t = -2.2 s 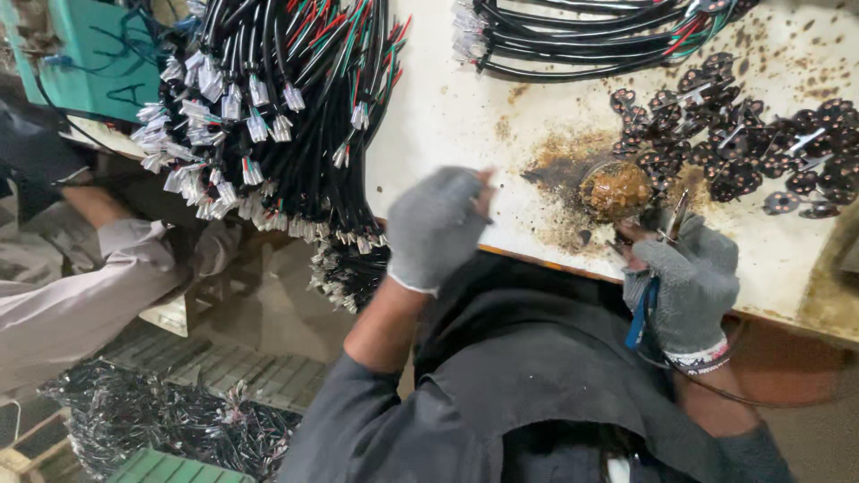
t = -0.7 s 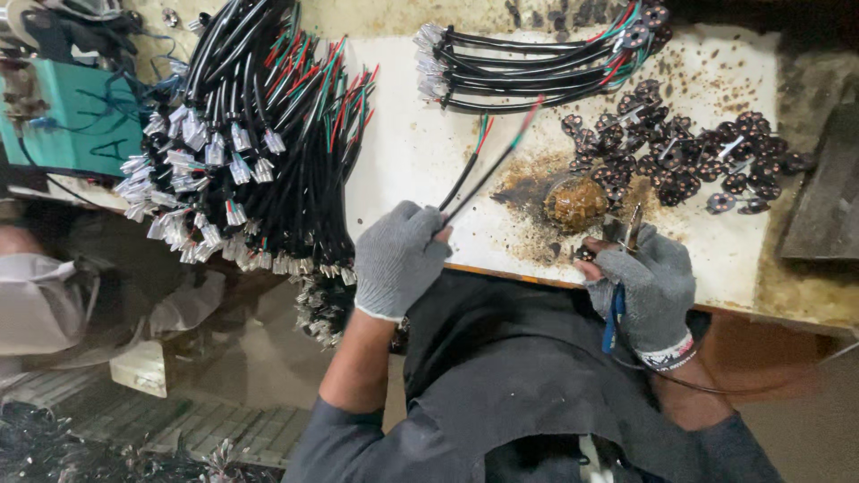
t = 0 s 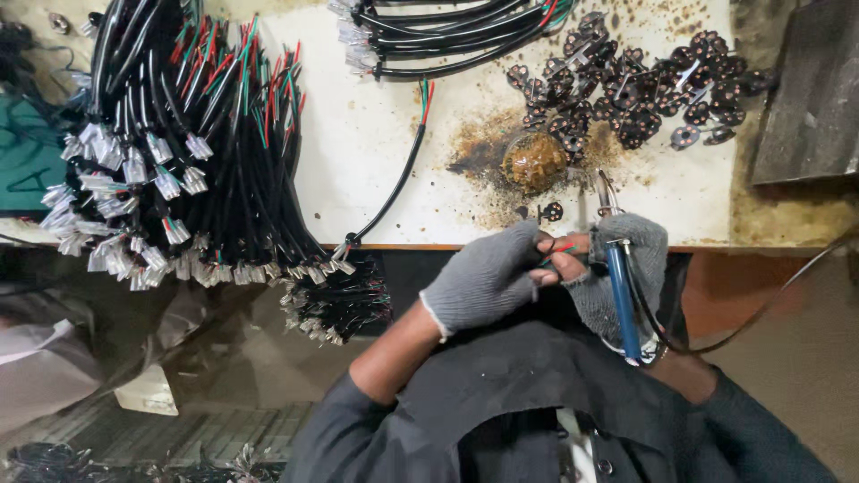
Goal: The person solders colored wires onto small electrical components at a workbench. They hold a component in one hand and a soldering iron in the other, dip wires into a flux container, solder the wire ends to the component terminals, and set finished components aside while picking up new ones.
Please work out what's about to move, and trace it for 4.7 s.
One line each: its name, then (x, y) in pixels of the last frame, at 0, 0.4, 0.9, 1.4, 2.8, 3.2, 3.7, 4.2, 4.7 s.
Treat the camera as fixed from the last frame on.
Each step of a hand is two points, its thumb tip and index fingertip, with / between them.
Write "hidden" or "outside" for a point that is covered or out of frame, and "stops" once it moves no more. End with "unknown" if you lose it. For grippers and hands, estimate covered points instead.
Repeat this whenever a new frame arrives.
blue-handled soldering iron: (617, 266) (647, 259) (634, 257) (621, 254) (602, 232) (603, 270) (603, 275) (594, 286) (591, 285)
black cable with colored wires: (544, 255) (532, 248) (518, 253) (509, 246) (514, 228) (524, 225) stops
left hand: (543, 276)/(538, 246) (542, 265)/(536, 246) (532, 264)/(527, 252) (539, 252)/(523, 253) (522, 240)/(520, 224) (523, 234)/(525, 218) (528, 231)/(519, 214) stops
right hand: (563, 251)/(580, 241) (568, 247)/(579, 240) (558, 253)/(582, 247) (553, 252)/(592, 230) (551, 245)/(563, 217) (570, 261)/(577, 244) (576, 265)/(574, 250) (575, 269)/(576, 264) (561, 265)/(581, 292)

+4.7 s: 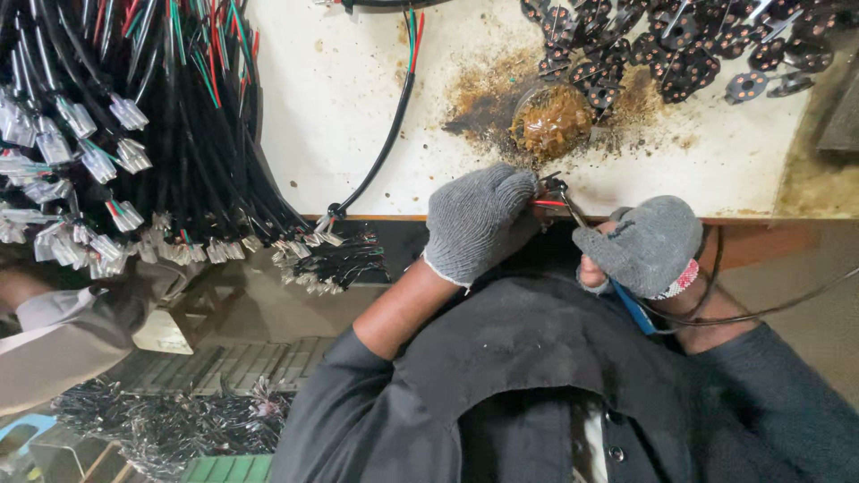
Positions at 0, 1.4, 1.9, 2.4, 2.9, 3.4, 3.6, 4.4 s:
blue-handled soldering iron: (609, 268) (657, 238) (633, 208) (642, 224) (640, 225) (637, 219) (635, 222) (659, 202)
black cable with colored wires: (538, 201) (537, 205) (537, 207) (537, 220) (542, 227) (541, 230) (542, 228) (466, 171)
small black terminal disc: (554, 188) (554, 188) (550, 190) (563, 204) (561, 191) (553, 182) (552, 181) (475, 108)
left hand: (542, 215)/(531, 194) (547, 222)/(535, 203) (544, 215)/(533, 196) (552, 250)/(540, 214) (543, 238)/(533, 233) (537, 238)/(528, 230) (535, 239)/(526, 228) (501, 172)/(482, 173)
right hand: (576, 245)/(596, 275) (609, 242)/(625, 219) (550, 222)/(565, 196) (565, 218)/(581, 215) (561, 230)/(573, 219) (555, 252)/(577, 220) (551, 230)/(568, 223) (594, 194)/(656, 189)

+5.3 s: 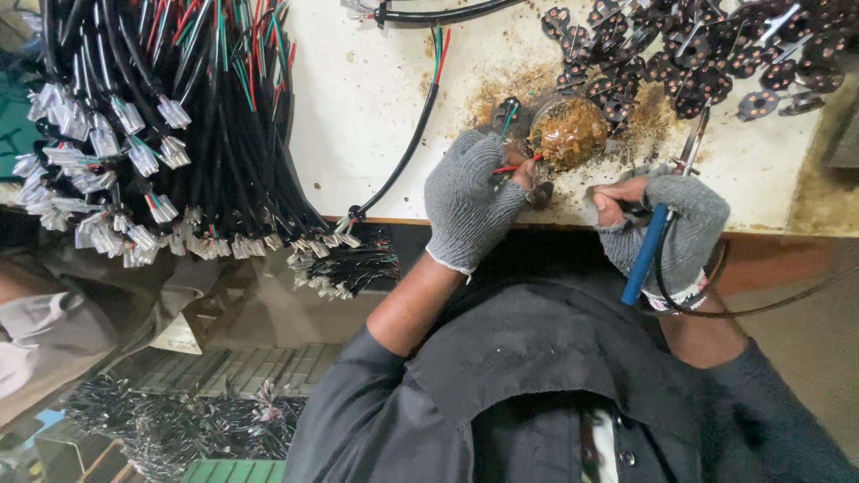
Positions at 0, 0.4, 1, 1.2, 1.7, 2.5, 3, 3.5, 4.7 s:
blue-handled soldering iron: (663, 208) (654, 234) (617, 232) (618, 230) (617, 230) (631, 267) (616, 272) (629, 278) (632, 276)
black cable with colored wires: (501, 166) (519, 246) (544, 215) (544, 211) (550, 210) (546, 200) (548, 199) (544, 203) (546, 207)
small black terminal disc: (511, 107) (560, 210) (562, 211) (563, 205) (567, 204) (563, 196) (564, 196) (559, 200) (560, 205)
left hand: (530, 167)/(515, 166) (536, 270)/(524, 258) (548, 231)/(535, 223) (542, 226)/(535, 209) (555, 217)/(547, 208) (554, 208)/(540, 200) (556, 211)/(540, 201) (553, 212)/(536, 207) (551, 216)/(536, 212)
right hand: (595, 198)/(645, 190) (577, 234)/(597, 200) (578, 213)/(571, 201) (574, 210)/(582, 210) (578, 219)/(572, 199) (599, 254)/(597, 236) (597, 265)/(589, 253) (598, 261)/(596, 244) (604, 260)/(607, 248)

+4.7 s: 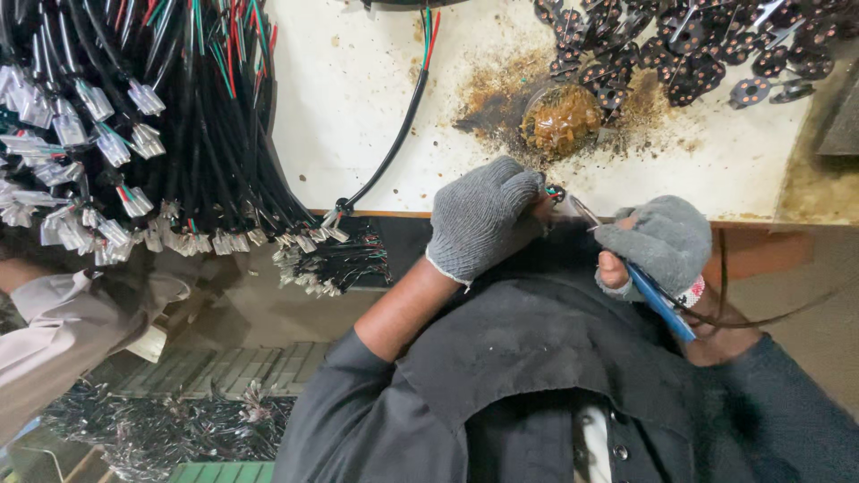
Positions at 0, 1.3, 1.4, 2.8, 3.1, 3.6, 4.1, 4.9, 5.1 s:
blue-handled soldering iron: (628, 266) (751, 140) (740, 161) (624, 219) (621, 223) (684, 217) (647, 209) (643, 216) (644, 222)
black cable with colored wires: (541, 196) (535, 212) (536, 212) (536, 203) (533, 201) (527, 158) hidden hidden hidden
small black terminal disc: (556, 193) (559, 205) (558, 206) (556, 200) (555, 201) (614, 82) hidden hidden hidden
small black terminal disc: hidden (689, 110) (684, 121) hidden hidden (591, 205) (563, 206) (557, 213) (556, 222)
left hand: (546, 205)/(531, 201) (551, 212)/(533, 213) (550, 213)/(533, 216) (545, 211)/(527, 211) (524, 229)/(530, 207) (482, 186)/(474, 149) (568, 241)/(562, 194) (555, 231)/(560, 204) (544, 225)/(555, 206)
right hand: (600, 249)/(603, 237) (696, 120)/(725, 107) (690, 136)/(706, 127) (574, 206)/(583, 193) (573, 204)/(578, 197) (598, 206)/(664, 184) (574, 205)/(578, 200) (575, 206)/(577, 206) (571, 220)/(578, 216)

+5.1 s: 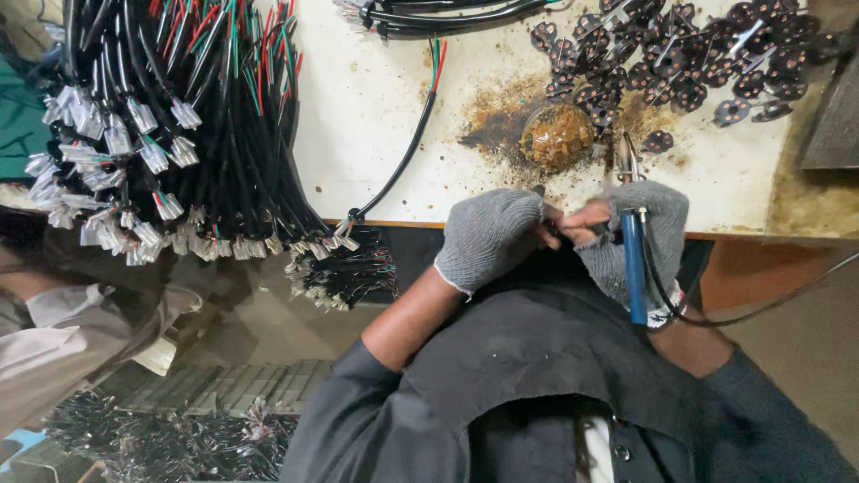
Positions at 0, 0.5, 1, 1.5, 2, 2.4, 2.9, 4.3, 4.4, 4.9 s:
blue-handled soldering iron: (632, 225) (636, 246) (653, 221) (607, 221) (663, 231) (634, 278) (656, 247) (624, 217) (623, 216) (612, 226)
black cable with colored wires: (412, 152) (412, 152) (412, 152) (417, 134) (521, 235) (527, 245) (536, 245) (505, 165) stops
small black terminal disc: (552, 227) (537, 223) (554, 211) (556, 212) (561, 211) (561, 211) (561, 211) (562, 203) stops
left hand: (542, 231)/(551, 212) (537, 240)/(531, 228) (546, 246)/(556, 219) (424, 138)/(409, 135) (510, 261)/(500, 248) (512, 267)/(503, 247) (556, 267)/(560, 239) (531, 172)/(503, 168) (532, 171)/(506, 168) (533, 176)/(509, 173)
right hand: (565, 225)/(572, 221) (587, 244)/(577, 226) (599, 211)/(645, 190) (547, 218)/(583, 202) (568, 243)/(603, 219) (568, 268)/(586, 266) (574, 249)/(585, 240) (565, 213)/(597, 204) (562, 207)/(597, 196) (564, 214)/(575, 199)

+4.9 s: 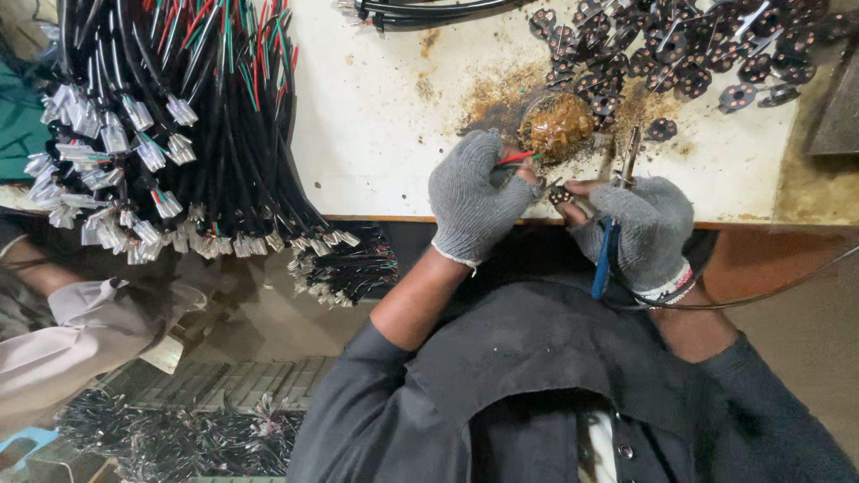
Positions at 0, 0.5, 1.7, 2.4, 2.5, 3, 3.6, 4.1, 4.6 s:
blue-handled soldering iron: (613, 217) (635, 253) (609, 265) (613, 265) (614, 266) (627, 250) (636, 236) (633, 207) (641, 201)
black cable with colored wires: (503, 162) (546, 197) (547, 192) (549, 191) (548, 193) (548, 194) (550, 193) (547, 196) (554, 214)
left hand: (532, 167)/(507, 165) (558, 202)/(542, 200) (555, 210)/(545, 187) (561, 208)/(544, 188) (553, 202)/(544, 185) (551, 195)/(541, 193) (552, 199)/(541, 197) (554, 208)/(542, 196) (556, 230)/(543, 213)
right hand: (565, 206)/(575, 190) (594, 254)/(606, 222) (591, 256)/(583, 245) (594, 252)/(589, 251) (590, 256)/(589, 260) (593, 236)/(590, 221) (599, 215)/(615, 210) (556, 215)/(575, 197) (568, 217)/(587, 207)

